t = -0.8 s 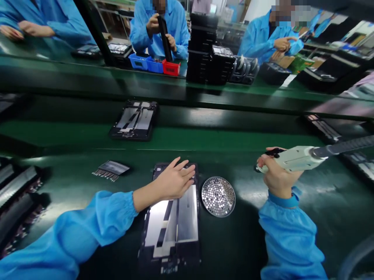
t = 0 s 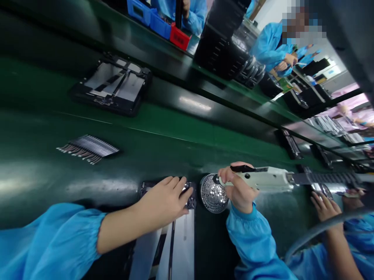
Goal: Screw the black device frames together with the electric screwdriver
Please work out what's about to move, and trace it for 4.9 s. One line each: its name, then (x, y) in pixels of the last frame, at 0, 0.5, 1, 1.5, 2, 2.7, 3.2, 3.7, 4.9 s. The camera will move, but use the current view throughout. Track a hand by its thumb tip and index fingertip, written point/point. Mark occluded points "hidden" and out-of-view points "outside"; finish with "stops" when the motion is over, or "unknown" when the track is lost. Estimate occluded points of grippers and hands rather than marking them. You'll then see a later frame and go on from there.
white electric screwdriver: (260, 179) (254, 174) (255, 173) (285, 209) (257, 175) (261, 205) (255, 206) (253, 205) (253, 189)
left hand: (185, 209)/(190, 188) (187, 209)/(191, 188) (188, 209)/(192, 187) (188, 210)/(191, 187) (191, 208)/(194, 187) (196, 203)/(192, 196) (193, 198)/(191, 201) (191, 198)/(191, 202) (194, 211)/(195, 188)
right hand: (230, 173)/(235, 167) (226, 170)/(231, 163) (225, 169)/(230, 164) (239, 190)/(245, 181) (228, 170)/(233, 163) (223, 200)/(227, 189) (222, 203)/(227, 189) (216, 202)/(219, 188) (216, 182)/(218, 173)

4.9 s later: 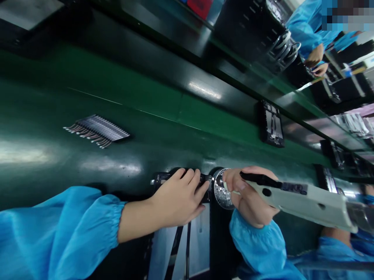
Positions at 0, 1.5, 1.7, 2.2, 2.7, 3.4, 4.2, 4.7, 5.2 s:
white electric screwdriver: (295, 199) (288, 189) (315, 192) (292, 177) (289, 176) (318, 219) (281, 223) (282, 221) (302, 214)
right hand: (239, 181)/(247, 173) (239, 177)/(247, 169) (266, 179)/(275, 169) (254, 167)/(260, 161) (254, 166)/(260, 161) (256, 197)/(269, 187) (227, 199)/(233, 195) (226, 199)/(234, 191) (244, 195)/(258, 181)

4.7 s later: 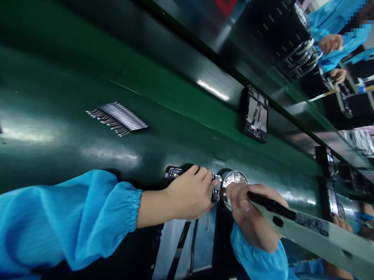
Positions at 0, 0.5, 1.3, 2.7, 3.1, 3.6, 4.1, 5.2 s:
white electric screwdriver: (304, 229) (322, 224) (363, 215) (331, 191) (331, 190) (328, 188) (326, 187) (321, 185)
black device frame: (187, 229) (187, 229) hidden (351, 104) stops
black device frame: (255, 114) (255, 114) (255, 114) (212, 179) (195, 207) stops
right hand: (242, 200)/(253, 193) (259, 199)/(278, 187) (318, 187)/(335, 185) (310, 175)/(318, 171) (306, 174)/(313, 174) (304, 173)/(312, 170) (303, 171)/(310, 169) (300, 170)/(305, 167)

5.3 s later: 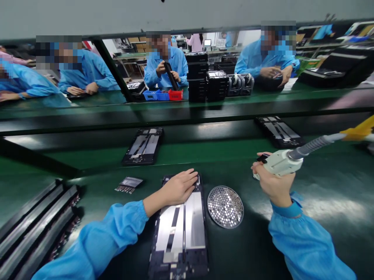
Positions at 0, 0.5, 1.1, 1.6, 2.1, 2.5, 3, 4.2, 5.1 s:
white electric screwdriver: (280, 163) (279, 163) (278, 158) (246, 174) (237, 174) (237, 174) (210, 178) (222, 178) (237, 175)
left hand: (193, 187)/(200, 180) (193, 189)/(200, 181) (197, 198)/(200, 179) (199, 215)/(199, 195) (200, 214)/(200, 195) (202, 216)/(200, 197) (204, 220)/(204, 200) stops
right hand: (255, 160)/(260, 155) (254, 161)/(260, 156) (257, 161)/(262, 152) (225, 174)/(227, 167) (221, 178)/(219, 169) (220, 178)/(219, 170) (201, 182)/(197, 173) (210, 182)/(208, 173) (221, 180)/(220, 173)

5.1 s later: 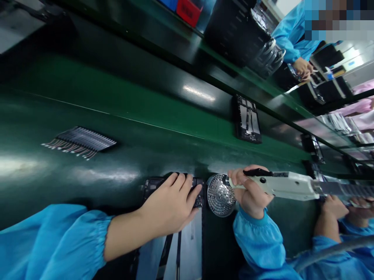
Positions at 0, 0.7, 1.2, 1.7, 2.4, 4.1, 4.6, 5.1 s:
white electric screwdriver: (279, 185) (291, 234) (273, 226) (271, 227) (309, 176) (292, 158) (292, 158) (289, 158)
right hand: (242, 176)/(249, 171) (229, 207)/(235, 198) (216, 204)/(219, 201) (214, 204)/(219, 194) (284, 169)/(290, 155) (279, 156)/(274, 149) (276, 154)/(267, 153) (274, 155)/(266, 153)

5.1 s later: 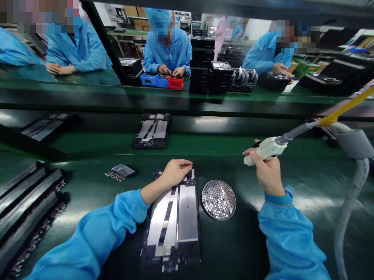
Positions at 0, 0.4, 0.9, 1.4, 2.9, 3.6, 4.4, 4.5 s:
white electric screwdriver: (266, 150) (266, 150) (267, 151) (275, 170) (231, 177) (214, 177) (248, 174) (246, 172)
left hand: (190, 166)/(194, 165) (195, 170)/(196, 173) (196, 188)/(196, 173) (191, 200)/(193, 182) (198, 212)/(197, 192) stops
right hand: (250, 151)/(248, 152) (249, 151)/(247, 153) (252, 152)/(249, 152) (243, 167)/(249, 159) (207, 178)/(207, 169) (194, 180)/(194, 176) (226, 177)/(227, 169) (225, 176)/(226, 168)

